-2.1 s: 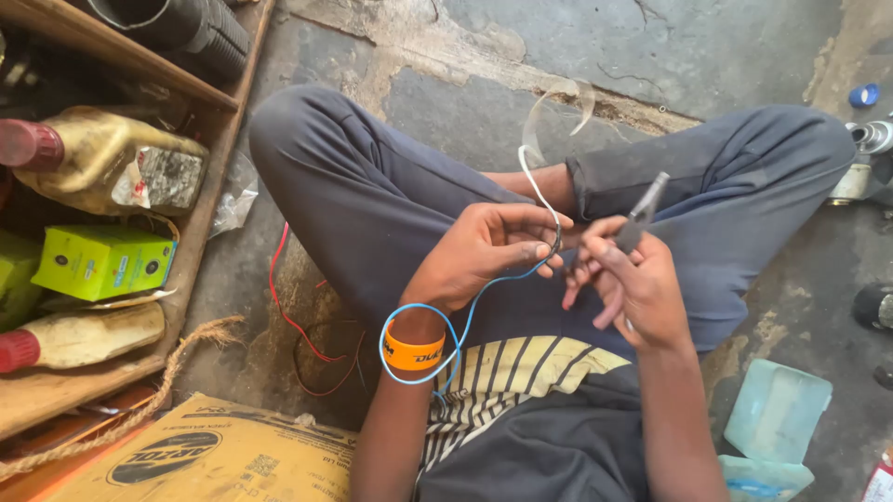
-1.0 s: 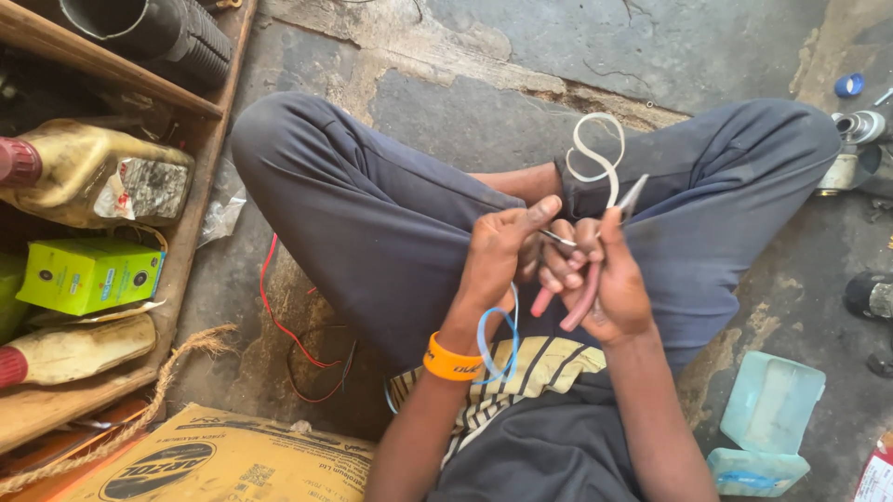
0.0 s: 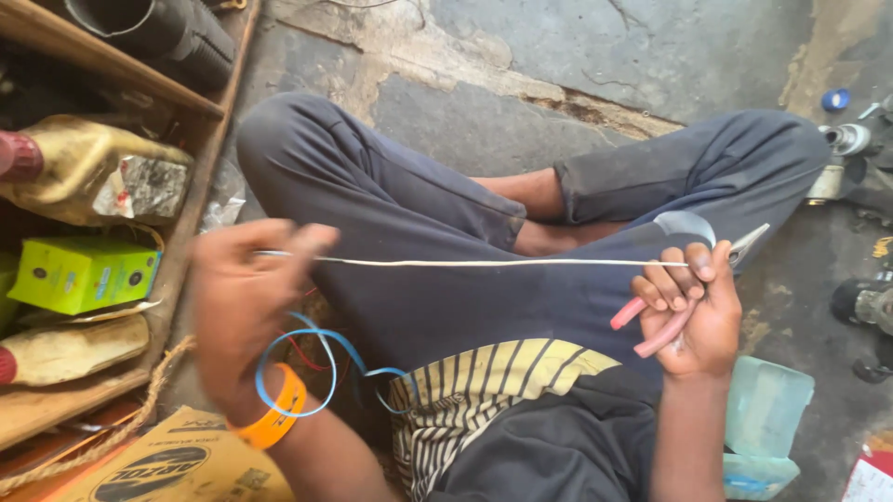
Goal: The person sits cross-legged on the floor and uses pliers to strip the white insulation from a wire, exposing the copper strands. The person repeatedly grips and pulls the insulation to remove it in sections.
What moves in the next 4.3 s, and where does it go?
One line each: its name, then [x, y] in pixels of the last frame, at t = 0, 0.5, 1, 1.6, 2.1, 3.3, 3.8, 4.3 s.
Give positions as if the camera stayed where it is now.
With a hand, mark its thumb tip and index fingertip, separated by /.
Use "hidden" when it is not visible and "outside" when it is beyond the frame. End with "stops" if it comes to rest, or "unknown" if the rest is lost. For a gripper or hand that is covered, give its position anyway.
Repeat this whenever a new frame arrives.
pink-handled needle-nose pliers: [698, 286] [587, 273] [569, 111] [539, 145] [548, 118] [553, 123] [561, 113] [557, 123]
white and blue electrical wire: [405, 264] [449, 268] [413, 245] [409, 205] [407, 175] [450, 169] [454, 156] [466, 187]
left hand: [325, 238]/[266, 283] [485, 213]/[489, 202] [522, 21]/[531, 39] [498, 92]/[500, 104] [501, 78]/[504, 85] [542, 99]/[534, 99] [547, 91]/[549, 85] [547, 102]/[554, 106]
right hand: [730, 244]/[707, 285] [566, 268]/[561, 296] [564, 111]/[539, 80] [533, 150]/[520, 166] [540, 149]/[538, 133] [549, 154]/[535, 130] [554, 133]/[557, 91] [541, 142]/[540, 138]

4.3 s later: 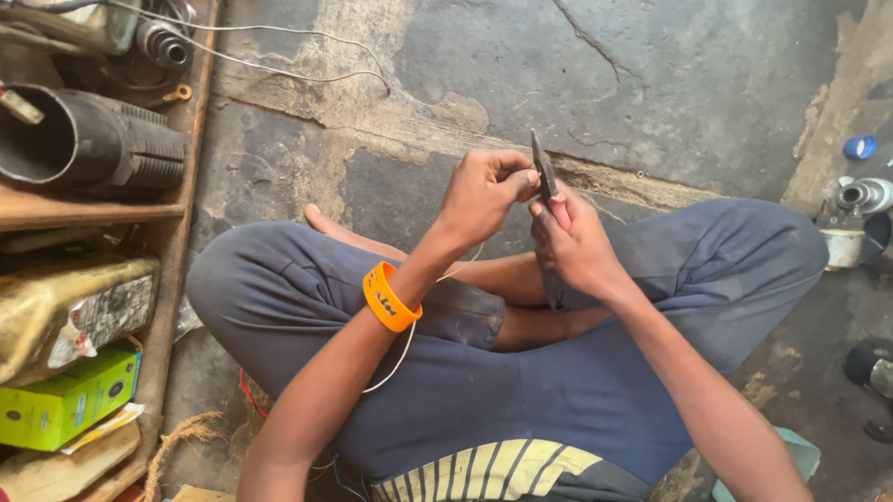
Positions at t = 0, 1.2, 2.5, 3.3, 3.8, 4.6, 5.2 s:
pink-handled needle-nose pliers: [548, 187] [542, 179] [571, 159] [554, 180] [546, 179] [616, 157] [562, 181]
white and blue electrical wire: [446, 275] [429, 310] [449, 291] [448, 298] [448, 266] stops
left hand: [535, 173]/[544, 176] [527, 173]/[528, 180] [540, 199]/[546, 222] [542, 187]/[532, 175] [546, 182]/[536, 179] [526, 165]/[485, 169] [498, 151]/[511, 135]
right hand: [530, 210]/[529, 202] [540, 199]/[540, 164] [557, 180]/[550, 161] [538, 196]/[539, 197] [542, 200]/[535, 193] [592, 172]/[591, 151] [555, 205]/[544, 174]

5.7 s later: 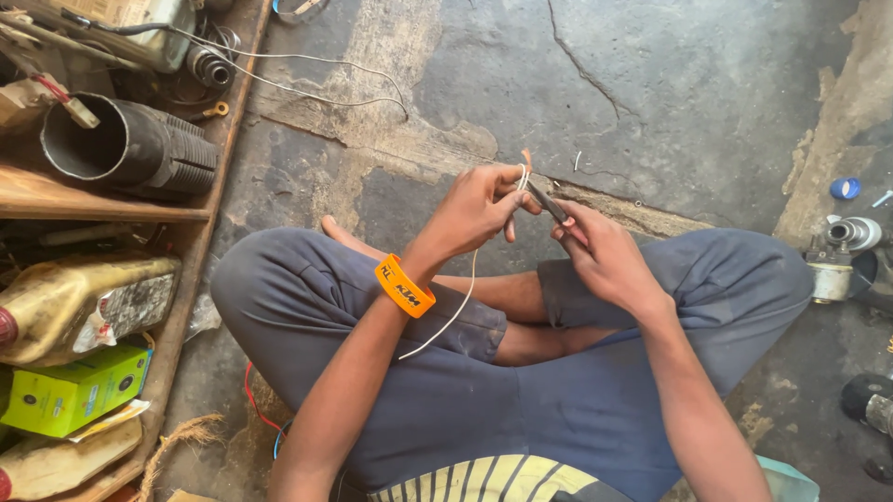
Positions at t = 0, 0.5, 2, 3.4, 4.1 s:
pink-handled needle-nose pliers: [561, 218] [558, 218] [556, 203] [558, 204] [567, 201]
white and blue electrical wire: [472, 279] [467, 284] [466, 309] [471, 313] [470, 301]
left hand: [525, 193]/[535, 179] [522, 196]/[524, 196] [542, 193]/[539, 188] [543, 190]/[542, 197] [551, 190]/[558, 218]
right hand: [567, 240]/[553, 204] [556, 236]/[552, 201] [550, 221]/[550, 205] [551, 219]/[554, 211] [559, 203]/[549, 208]

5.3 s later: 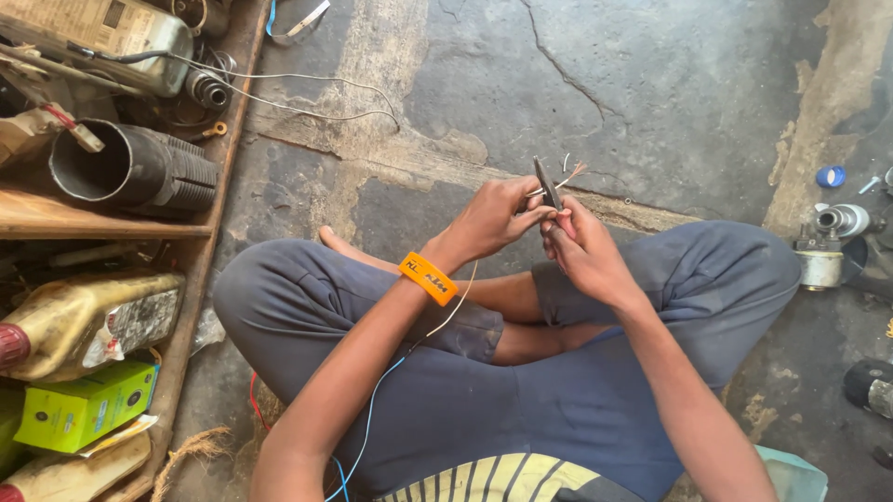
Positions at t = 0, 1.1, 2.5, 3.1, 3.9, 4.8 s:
pink-handled needle-nose pliers: [553, 204] [681, 176] [560, 208] [594, 182] [558, 203] [553, 204]
white and blue electrical wire: [466, 290] [457, 295] [472, 289] [533, 286] [518, 318] [515, 319]
left hand: [550, 209]/[528, 205] [517, 189]/[481, 192] [515, 184]/[521, 151] [539, 163]/[518, 142] [539, 192]/[536, 188] [542, 198]/[536, 195]
right hand: [543, 224]/[537, 217] [665, 168]/[647, 175] [557, 224]/[560, 216] [579, 196]/[577, 186] [553, 218]/[557, 190] [547, 223]/[548, 202]

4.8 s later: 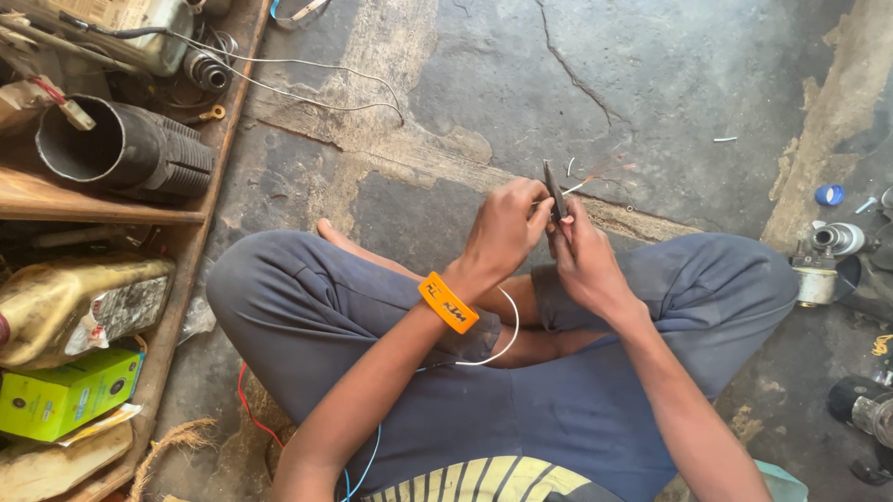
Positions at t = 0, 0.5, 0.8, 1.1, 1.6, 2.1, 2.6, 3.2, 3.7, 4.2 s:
pink-handled needle-nose pliers: [560, 209] [559, 206] [580, 191] [568, 197] [570, 193] [575, 195] [573, 203] [581, 197] [578, 192] [595, 210]
white and blue electrical wire: [516, 323] [506, 317] [515, 319] [500, 248] [478, 267] [476, 265] [461, 270] [464, 274] [459, 284] [444, 270]
left hand: [550, 202]/[543, 199] [546, 223]/[543, 211] [553, 210]/[557, 226] [568, 132]/[580, 134] [565, 196]/[553, 189] [571, 206]/[559, 192] [570, 208]/[543, 201] [573, 203]/[547, 208] [573, 199]/[525, 202] [511, 152]/[463, 184]
right hand: [552, 228]/[554, 206] [548, 230]/[546, 222] [563, 210]/[560, 203] [559, 210]/[559, 216] [565, 213]/[561, 205] [566, 216]/[562, 210] [563, 221]/[556, 206] [570, 215]/[563, 213] [568, 217]/[565, 212] [594, 206]/[577, 196]

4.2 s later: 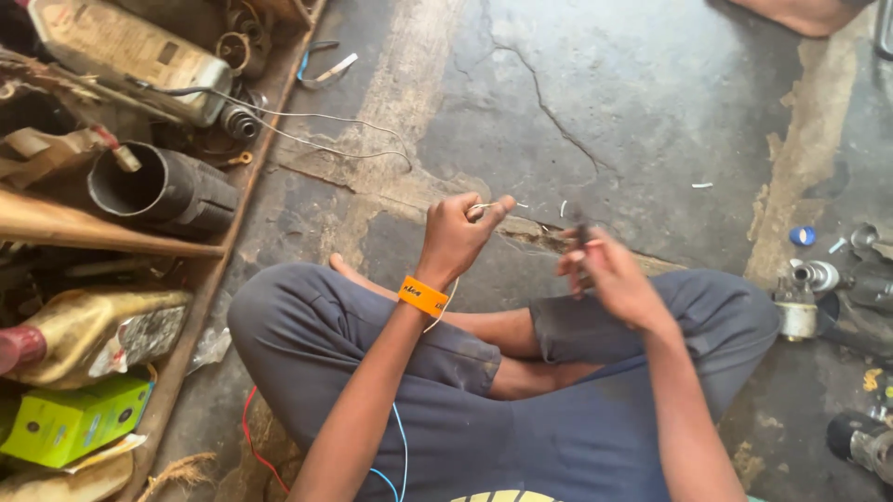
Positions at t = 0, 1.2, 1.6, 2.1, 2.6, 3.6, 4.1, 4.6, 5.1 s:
pink-handled needle-nose pliers: [585, 251] [556, 247] [563, 242] [572, 238] [628, 234] [548, 250] [568, 240] [548, 263] [576, 457]
white and blue electrical wire: [446, 304] [468, 326] [469, 329] [457, 330] [450, 336] [449, 335] [507, 331] [500, 343] [494, 342]
left hand: [507, 199]/[464, 226] [540, 240]/[505, 260] [548, 256]/[524, 265] [539, 254]/[507, 268] [502, 248]/[476, 252] [503, 231]/[511, 207] [521, 251]/[502, 208] [493, 219]/[500, 220] [499, 216]/[510, 224]
right hand: [584, 247]/[568, 238] [551, 265]/[542, 244] [555, 259]/[549, 248] [561, 253]/[556, 241] [627, 235]/[621, 221] [544, 264]/[539, 254] [561, 256]/[555, 246] [551, 283]/[548, 265] [613, 472]/[612, 418]

